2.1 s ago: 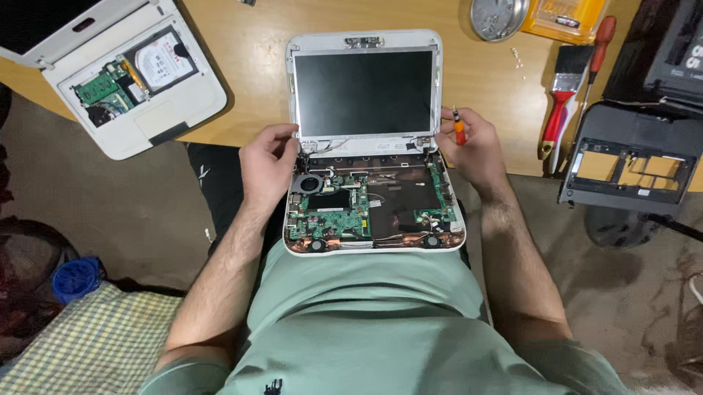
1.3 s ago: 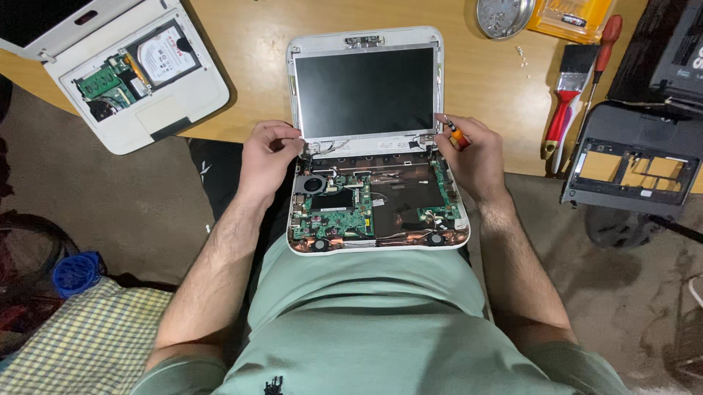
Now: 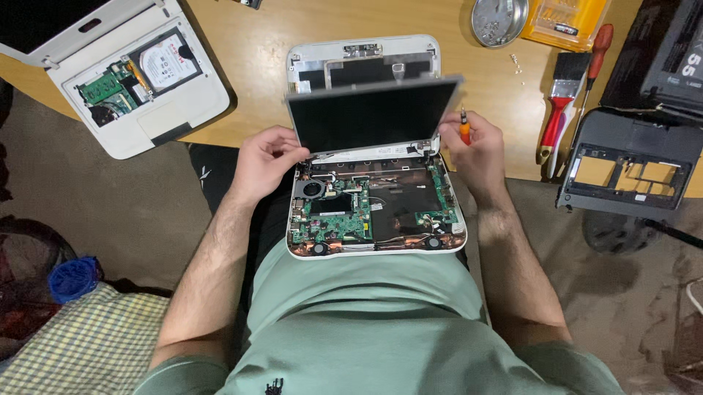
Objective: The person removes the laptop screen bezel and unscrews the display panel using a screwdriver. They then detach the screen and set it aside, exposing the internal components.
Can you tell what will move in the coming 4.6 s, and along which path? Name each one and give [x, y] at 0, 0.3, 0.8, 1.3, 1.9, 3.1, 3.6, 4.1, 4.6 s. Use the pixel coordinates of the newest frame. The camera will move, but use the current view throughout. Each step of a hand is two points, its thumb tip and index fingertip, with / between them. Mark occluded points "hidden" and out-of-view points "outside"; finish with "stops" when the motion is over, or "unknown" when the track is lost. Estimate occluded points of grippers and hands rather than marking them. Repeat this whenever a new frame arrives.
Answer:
white laptop with exposed motherboard: [371, 157] [371, 157] [371, 157] [371, 157] [370, 148] [350, 80] stops
LCD display panel: [371, 116] [378, 140] [379, 177] [374, 186] [371, 184] [352, 121] stops
small orange-handled screwdriver: [465, 129] [472, 131] [470, 144] [459, 160] [451, 167] [437, 108] [455, 98] [447, 103] [424, 97]
left hand: [307, 153]/[302, 140] [311, 162]/[303, 158] [306, 176]/[313, 170] [307, 168]/[313, 157] [304, 165]/[299, 148] [278, 108]/[259, 69] [279, 111]/[260, 72] [370, 109]/[372, 75] [373, 89]/[372, 82]
right hand: [442, 127]/[441, 117] [454, 132]/[447, 151] [438, 152]/[436, 152] [436, 171]/[437, 161] [430, 173]/[435, 156] [417, 110]/[431, 69] [454, 103]/[455, 87] [431, 103]/[440, 93] [404, 99]/[425, 91]

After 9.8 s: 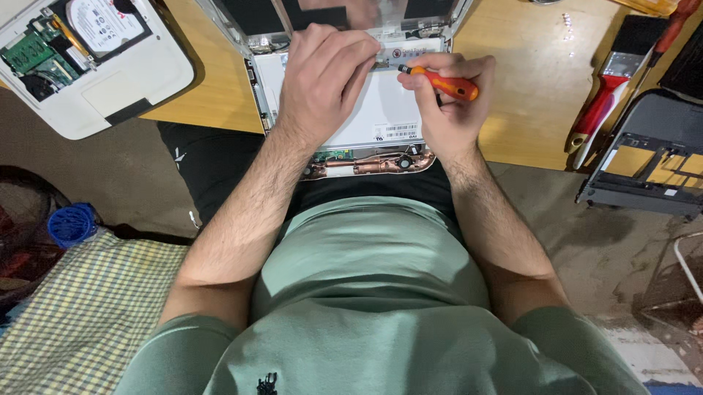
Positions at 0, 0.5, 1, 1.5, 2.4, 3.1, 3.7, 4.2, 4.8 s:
small orange-handled screwdriver: [443, 82] [440, 83] [443, 82] [440, 83] [420, 93] [410, 94] [423, 96] [505, 78] [505, 90]
left hand: [372, 50]/[375, 47] [371, 50]/[375, 48] [371, 50]/[375, 48] [371, 50]/[374, 47] [369, 51]/[365, 55] [369, 50]/[365, 59] [370, 50]/[367, 58] [340, 117]/[325, 93] [340, 159]/[350, 77]
right hand: [416, 74]/[452, 74] [415, 74]/[451, 75] [409, 74]/[455, 74] [406, 74]/[450, 77] [400, 81]/[433, 84] [393, 81]/[427, 83] [408, 81]/[436, 81] [481, 78]/[506, 42] [434, 126]/[449, 113]

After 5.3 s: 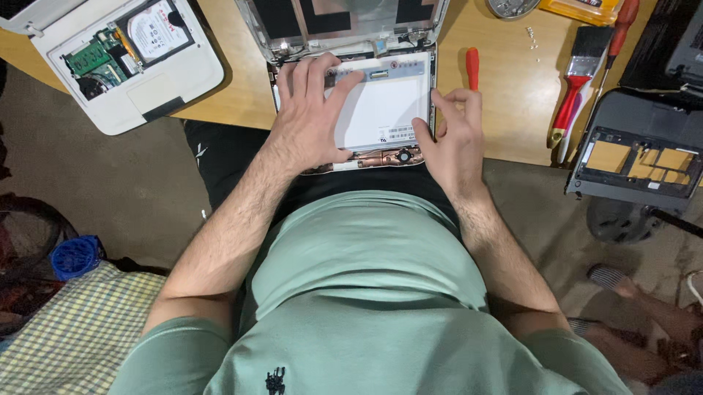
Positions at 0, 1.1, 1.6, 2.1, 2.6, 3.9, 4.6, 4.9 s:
LCD display panel: [356, 104] [372, 137] [396, 116] [416, 103] [416, 125] [469, 125] [581, 13] outside
left hand: [348, 152]/[355, 72] [341, 194]/[357, 114] [329, 126]/[407, 137] [325, 144]/[335, 137] [326, 164]/[324, 164] [422, 127]/[428, 106] [503, 82]/[509, 44] [516, 60]/[519, 28]
right hand: [420, 119]/[433, 95] [470, 180]/[469, 88] [419, 146]/[418, 139] [431, 144]/[448, 125] [458, 175]/[454, 121] [491, 180]/[514, 160] [582, 99]/[592, 72] [604, 68]/[616, 44]

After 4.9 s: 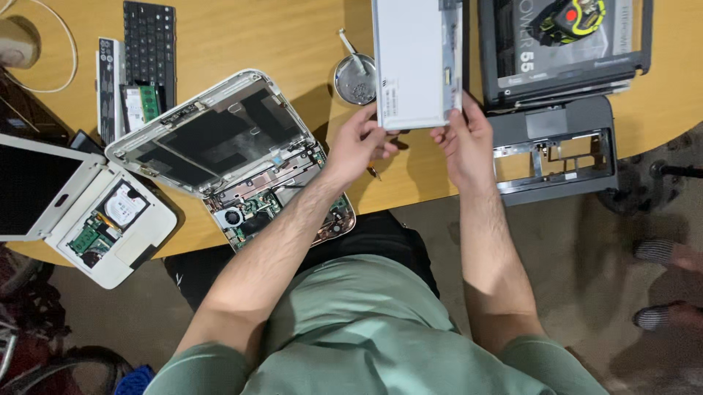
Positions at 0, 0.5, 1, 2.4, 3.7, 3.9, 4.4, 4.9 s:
LCD display panel: [418, 59] [414, 49] [396, 70] stops
small orange-handled screwdriver: [371, 170] [371, 170] [371, 170] [350, 149] [272, 214] [269, 222] [271, 205] [274, 176]
left hand: [381, 130]/[378, 105] [393, 120]/[376, 97] [300, 222]/[303, 236] [222, 207]/[215, 198] [230, 204]/[223, 195] [232, 205]/[223, 196] [230, 205]/[222, 191] [231, 199]/[218, 188]
right hand: [453, 109]/[457, 87] [445, 121]/[472, 100] [385, 169]/[378, 187] [361, 158]/[364, 144] [281, 209]/[283, 214] [280, 213]/[284, 218] [273, 200]/[276, 201] [278, 166]/[282, 169]

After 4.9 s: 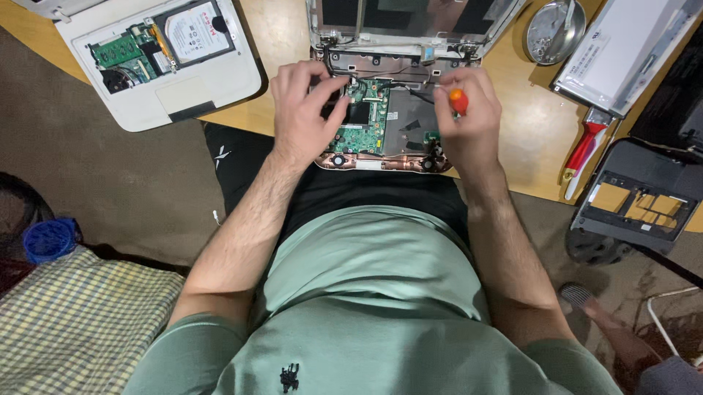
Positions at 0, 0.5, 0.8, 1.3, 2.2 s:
small orange-handled screwdriver: [456, 102] [473, 138] [519, 156] [508, 164] [482, 157]
left hand: [347, 97]/[344, 76] [323, 107]/[316, 80] [315, 118]/[307, 90] [302, 112]/[297, 94] [422, 174]/[423, 145]
right hand: [441, 89]/[441, 95] [465, 125]/[450, 138] [540, 137]/[511, 144] [514, 145]/[502, 158] [467, 152]/[484, 149]

